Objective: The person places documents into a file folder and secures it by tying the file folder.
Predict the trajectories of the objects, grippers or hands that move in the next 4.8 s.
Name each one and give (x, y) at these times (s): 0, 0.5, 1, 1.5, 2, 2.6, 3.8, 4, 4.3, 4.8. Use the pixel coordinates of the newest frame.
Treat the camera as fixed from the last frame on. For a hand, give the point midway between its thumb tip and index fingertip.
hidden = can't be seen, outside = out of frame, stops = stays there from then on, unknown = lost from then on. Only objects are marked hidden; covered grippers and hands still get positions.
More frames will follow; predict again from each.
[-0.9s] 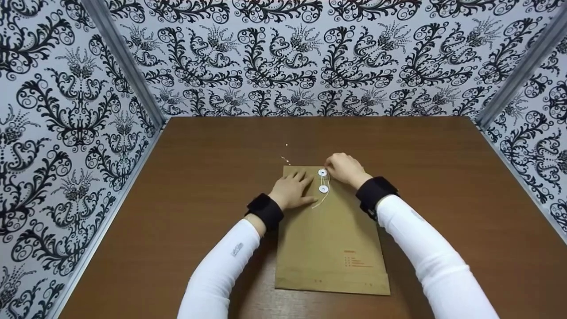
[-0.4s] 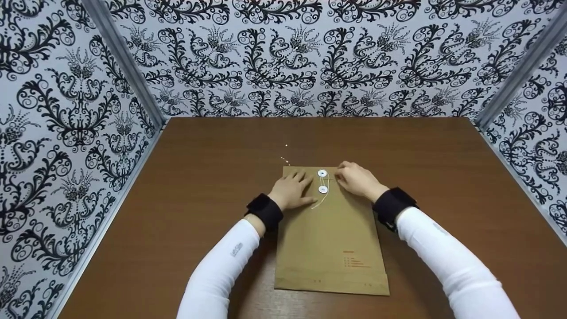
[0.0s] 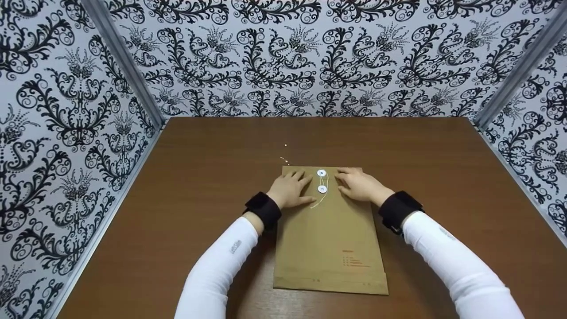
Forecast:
white closure string of the brown file folder: (327, 189) (327, 189) (326, 189) (327, 188) (324, 185) (319, 183) (317, 191) stops
left hand: (315, 190) (314, 187) (320, 181) (321, 181) (314, 183) (311, 186) (310, 201) (308, 200) (303, 200) (308, 202)

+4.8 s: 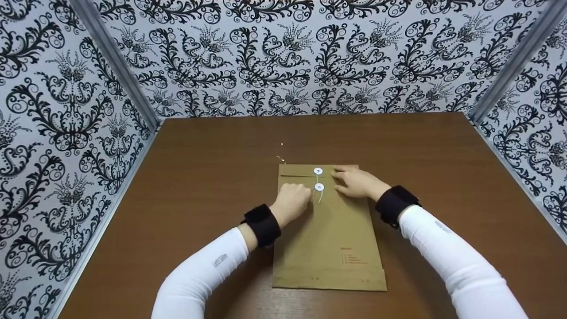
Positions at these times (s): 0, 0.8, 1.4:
left hand: (305, 200) (305, 214) unknown

